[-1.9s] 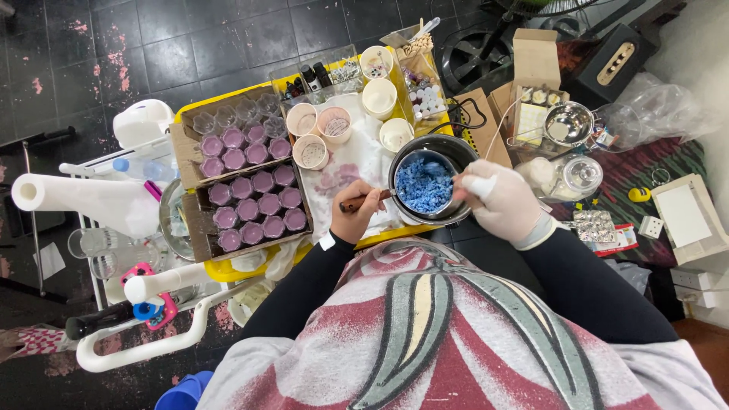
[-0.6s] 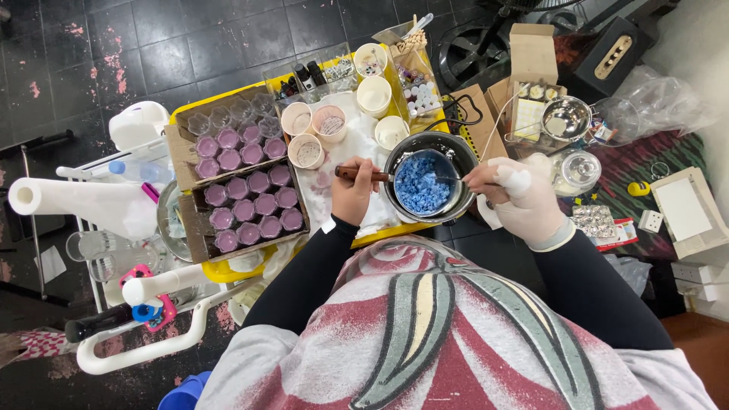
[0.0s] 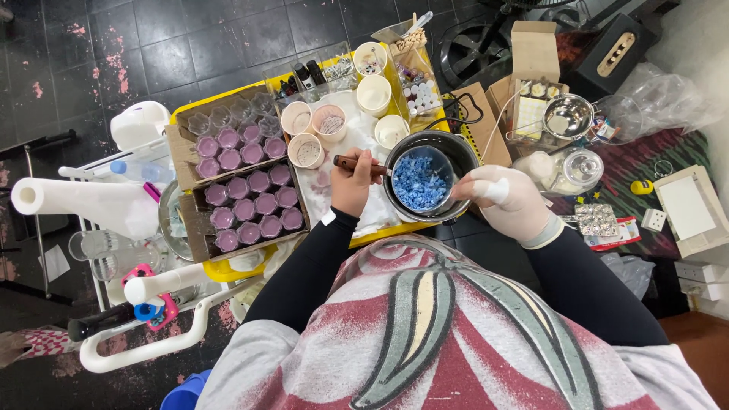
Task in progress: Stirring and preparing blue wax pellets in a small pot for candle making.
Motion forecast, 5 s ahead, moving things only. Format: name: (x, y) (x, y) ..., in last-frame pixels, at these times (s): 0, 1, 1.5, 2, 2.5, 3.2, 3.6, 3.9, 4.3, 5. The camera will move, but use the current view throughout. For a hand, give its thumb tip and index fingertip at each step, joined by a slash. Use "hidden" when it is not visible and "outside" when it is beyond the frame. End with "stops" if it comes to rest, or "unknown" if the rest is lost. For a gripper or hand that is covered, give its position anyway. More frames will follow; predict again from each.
metal spoon: (444, 200) (447, 201) (445, 191) (451, 175) (453, 175) (443, 175) (437, 171) (437, 176) (436, 182) (436, 173)
right hand: (477, 195)/(456, 193) (478, 203)/(467, 203) (478, 193)/(457, 191) (482, 188)/(468, 184) (482, 185)/(469, 184) (457, 172)/(455, 168) (454, 163)/(449, 160) (430, 183)/(415, 182) (468, 181)/(453, 182) (412, 220)/(395, 219)

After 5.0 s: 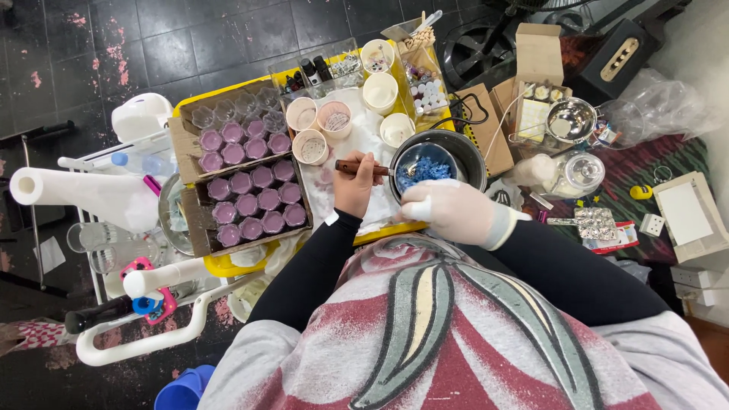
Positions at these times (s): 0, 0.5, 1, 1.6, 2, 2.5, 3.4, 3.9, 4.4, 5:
metal spoon: (441, 173) (441, 166) (447, 170) (437, 172) (422, 190) (426, 193) (430, 187) (449, 177) (428, 174) (430, 164)
right hand: (416, 219)/(400, 218) (454, 167)/(448, 160) (467, 164)/(458, 160) (459, 163)/(451, 162) (444, 182)/(435, 179) (444, 179)/(433, 174) (449, 176)/(441, 167) (468, 167)/(467, 163) (440, 165)/(437, 167) (443, 161)/(430, 150)

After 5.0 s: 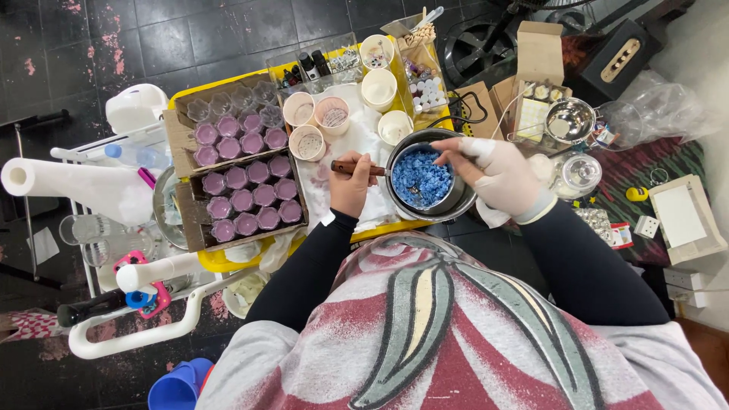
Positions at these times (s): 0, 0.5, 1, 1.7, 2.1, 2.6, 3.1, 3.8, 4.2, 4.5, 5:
metal spoon: (435, 161) (436, 177) (444, 199) (442, 202) (456, 170) (442, 182) (444, 173) (437, 190) (461, 175) (461, 170) (449, 172)
right hand: (449, 158)/(436, 147) (451, 181)/(440, 175) (463, 192)/(455, 190) (470, 201)/(454, 204) (483, 172)/(480, 172) (461, 178)/(460, 180) (474, 183)/(463, 182) (451, 193)/(444, 188) (486, 134)/(473, 144) (497, 132)/(481, 144) (460, 181)/(463, 183)

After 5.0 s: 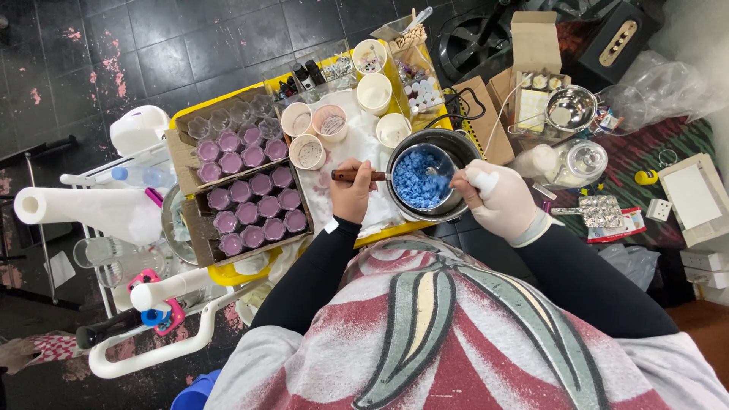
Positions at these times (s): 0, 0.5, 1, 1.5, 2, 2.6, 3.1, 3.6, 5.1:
metal spoon: (442, 174) (430, 183) (437, 174) (444, 183) (444, 179) (431, 183) (449, 170) (450, 189) hidden
right hand: (454, 183)/(457, 184) (435, 174)/(432, 185) (449, 174)/(449, 168) (468, 202)/(465, 195) (465, 208)/(451, 201) (454, 218)/(441, 213) (481, 181)/(474, 180) (478, 193)/(464, 192) (435, 208)/(413, 201)

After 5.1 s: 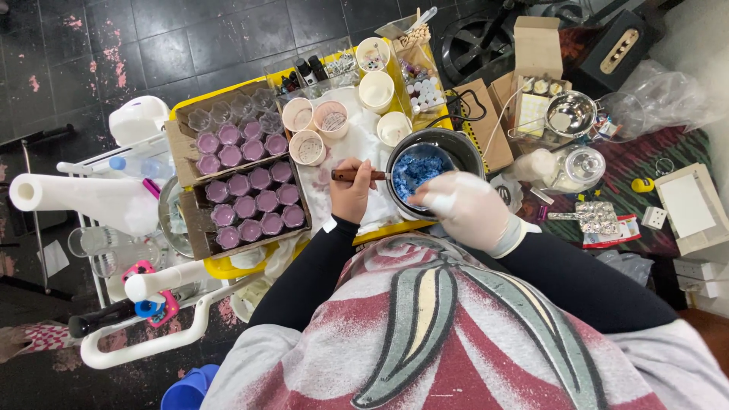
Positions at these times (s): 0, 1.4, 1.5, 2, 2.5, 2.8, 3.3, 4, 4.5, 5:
metal spoon: hidden (442, 174) (439, 185) (435, 189) (443, 200) (443, 179) (459, 179) (445, 195) (456, 170) (459, 167)
left hand: (368, 163)/(370, 174) (369, 163)/(371, 176) (368, 164)/(371, 176) (368, 164)/(371, 177) (368, 163)/(371, 177) (366, 163)/(370, 177) (367, 164)/(370, 179) (366, 163)/(366, 179) (366, 166)/(367, 179) (347, 175)/(346, 175)
right hand: (435, 208)/(414, 200) (462, 184)/(453, 177) (460, 191)/(445, 181) (460, 194)/(445, 188) (471, 204)/(454, 197) (469, 186)/(451, 179) (479, 165)/(475, 163) (462, 187)/(459, 184) (490, 156)/(485, 152) (506, 153)/(499, 143)

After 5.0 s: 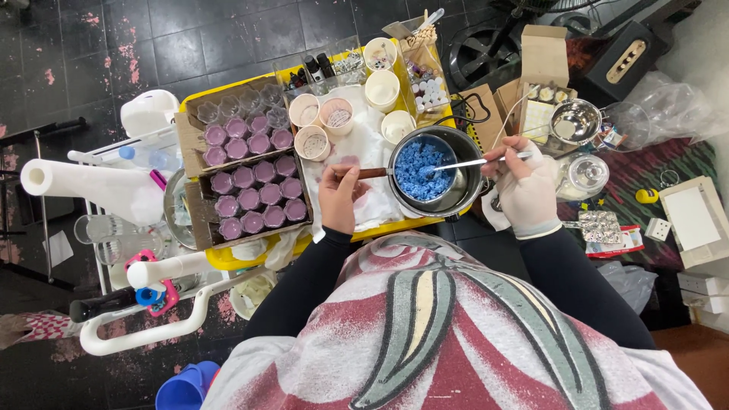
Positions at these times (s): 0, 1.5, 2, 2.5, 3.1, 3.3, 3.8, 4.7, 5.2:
metal spoon: (465, 164) (465, 161) (453, 161) (456, 157) (456, 153) (455, 141) (473, 138) (448, 123) (438, 139)
left hand: (353, 170)/(351, 170) (380, 184)/(383, 175) (380, 184)/(382, 178) stops
right hand: (512, 151)/(506, 141) (502, 154)/(497, 139) (465, 163)/(457, 145) (468, 152)/(463, 137) (474, 145)/(468, 129) (474, 139)/(467, 129) (468, 156)/(464, 123) (447, 135)/(442, 112) (449, 130)/(446, 113)

